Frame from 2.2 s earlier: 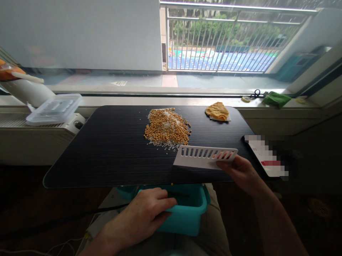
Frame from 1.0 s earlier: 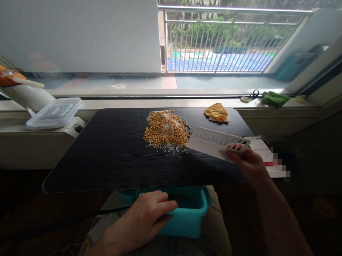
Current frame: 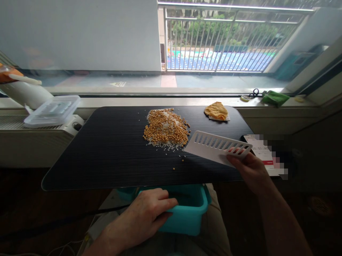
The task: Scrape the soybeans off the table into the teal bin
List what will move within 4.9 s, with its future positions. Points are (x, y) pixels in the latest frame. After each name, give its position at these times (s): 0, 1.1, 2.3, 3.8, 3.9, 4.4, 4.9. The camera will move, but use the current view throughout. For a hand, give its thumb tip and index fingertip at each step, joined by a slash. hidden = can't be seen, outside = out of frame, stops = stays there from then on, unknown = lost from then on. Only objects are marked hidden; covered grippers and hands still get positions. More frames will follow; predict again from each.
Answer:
white slotted plastic scraper: (216, 148) (217, 141) (184, 157) (212, 147) (208, 147) (203, 152) (174, 167)
teal plastic bin: (175, 208) (172, 209) (155, 209) (166, 208) (166, 208) (162, 209) (140, 211)
left hand: (167, 212)/(175, 212) (163, 214)/(171, 215) (147, 209)/(157, 209) (158, 212)/(163, 216) (158, 212)/(163, 216) (154, 211)/(159, 213) (130, 217)/(139, 218)
right hand: (229, 156)/(228, 152) (225, 148)/(227, 147) (195, 162)/(192, 159) (220, 155)/(221, 153) (218, 155)/(219, 153) (213, 160)/(212, 158) (187, 172)/(184, 169)

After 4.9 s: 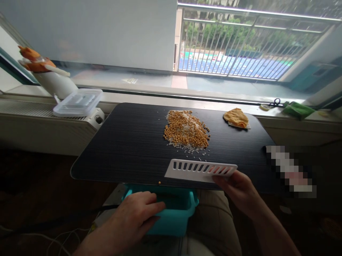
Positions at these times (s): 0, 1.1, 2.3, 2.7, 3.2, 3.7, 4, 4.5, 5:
white slotted plastic scraper: (199, 171) (244, 148) (250, 167) (267, 156) (271, 177) (264, 171) (258, 140) (236, 129) (243, 135)
teal plastic bin: (162, 210) (195, 210) (209, 211) (215, 210) (237, 214) (237, 214) (231, 215) (225, 214) (224, 213)
left hand: (152, 215)/(161, 217) (186, 223)/(196, 225) (198, 217)/(210, 219) (205, 215)/(214, 217) (227, 218)/(235, 220) (227, 222)/(235, 224) (221, 221)/(229, 223) (215, 220)/(224, 222) (217, 219)/(225, 221)
right hand: (214, 177)/(209, 174) (258, 158)/(255, 155) (268, 172)/(262, 168) (279, 164)/(279, 163) (294, 180)/(288, 175) (285, 173)/(277, 169) (274, 146)/(273, 146) (251, 133)/(246, 131) (257, 139)/(255, 139)

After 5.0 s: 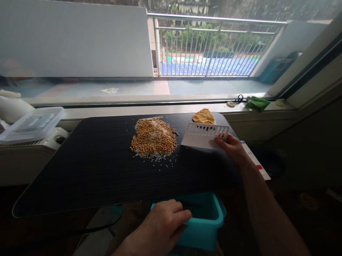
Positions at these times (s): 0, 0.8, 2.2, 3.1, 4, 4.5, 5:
white slotted plastic scraper: (205, 136) (221, 147) (198, 132) (230, 156) (221, 166) (232, 160) (215, 147)
teal plastic bin: (189, 218) (194, 218) (188, 219) (195, 218) (200, 217) (200, 218) (193, 220)
left hand: (182, 226)/(189, 227) (185, 226)/(193, 227) (182, 226)/(188, 226) (189, 224)/(195, 226) (195, 224)/(202, 224) (196, 222)/(201, 225) (187, 227)/(194, 228)
right hand: (215, 139)/(216, 138) (233, 151)/(234, 149) (208, 134)/(210, 133) (242, 161)/(241, 157) (237, 171)/(234, 167) (245, 166)/(244, 163) (225, 153)/(226, 152)

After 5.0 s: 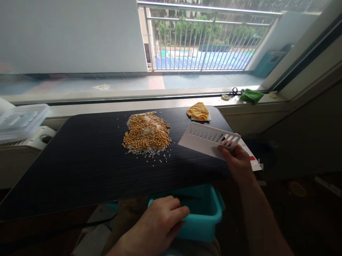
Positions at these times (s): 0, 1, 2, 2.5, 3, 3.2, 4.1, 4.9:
white slotted plastic scraper: (208, 140) (196, 135) (200, 137) (195, 136) (201, 140) (206, 144) (197, 134) (200, 168)
teal plastic bin: (187, 213) (176, 214) stops
left hand: (181, 219)/(188, 220) (168, 222)/(177, 221) (170, 221)/(178, 220) (167, 222)/(176, 220) (170, 221)/(178, 219) (172, 219)/(179, 219) (171, 221)/(179, 220) (169, 221)/(177, 219)
right hand: (218, 145)/(220, 145) (206, 138)/(208, 137) (210, 141)/(213, 141) (204, 139)/(207, 139) (211, 143)/(213, 142) (217, 147)/(218, 146) (206, 138)/(209, 137) (212, 164)/(210, 161)

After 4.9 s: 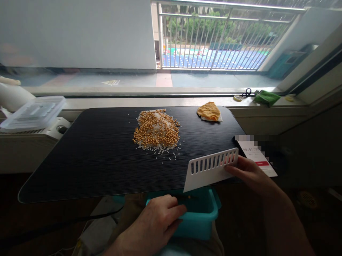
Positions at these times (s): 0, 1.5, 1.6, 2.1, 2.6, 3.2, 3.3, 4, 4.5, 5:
white slotted plastic scraper: (210, 169) (208, 157) (210, 157) (205, 136) (203, 135) (201, 139) (200, 140) (197, 147) (205, 136) (201, 135)
teal plastic bin: (184, 213) (178, 212) (178, 213) (177, 213) (176, 213) (176, 212) (176, 213) (173, 213) stops
left hand: (177, 218)/(185, 217) (172, 219)/(182, 217) (172, 219)/(181, 217) (172, 217)/(180, 217) (171, 218)/(179, 217) (171, 218)/(179, 217) (170, 218)/(179, 217) (167, 219)/(176, 216) stops
right hand: (224, 166)/(221, 163) (220, 157)/(218, 154) (222, 159)/(221, 156) (215, 141)/(219, 141) (212, 140)/(215, 140) (213, 142)/(214, 143) (211, 143)/(212, 143) (209, 150)/(210, 149) (214, 139)/(218, 140) (211, 138)/(214, 139)

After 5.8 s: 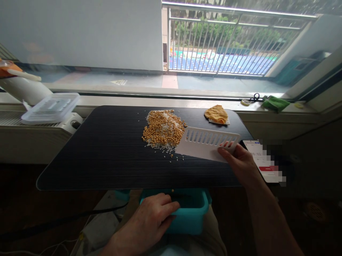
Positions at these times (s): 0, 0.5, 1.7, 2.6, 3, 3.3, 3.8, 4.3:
white slotted plastic scraper: (207, 144) (200, 147) (213, 146) (201, 154) (203, 173) (205, 140) (199, 138) (194, 148)
teal plastic bin: (175, 210) (163, 212) (170, 210) (168, 210) (168, 210) (168, 209) (163, 210) (162, 210)
left hand: (171, 215)/(179, 213) (160, 214)/(168, 211) (166, 211)/(174, 212) (162, 212)/(170, 212) (160, 211)/(167, 213) (159, 212)/(166, 214) (155, 212)/(164, 211) (155, 212)/(164, 211)
right hand: (219, 148)/(221, 148) (213, 151)/(215, 151) (226, 151)/(227, 152) (214, 156)/(213, 155) (218, 171)/(214, 168) (214, 146)/(217, 147) (207, 142)/(210, 143) (205, 150)/(205, 150)

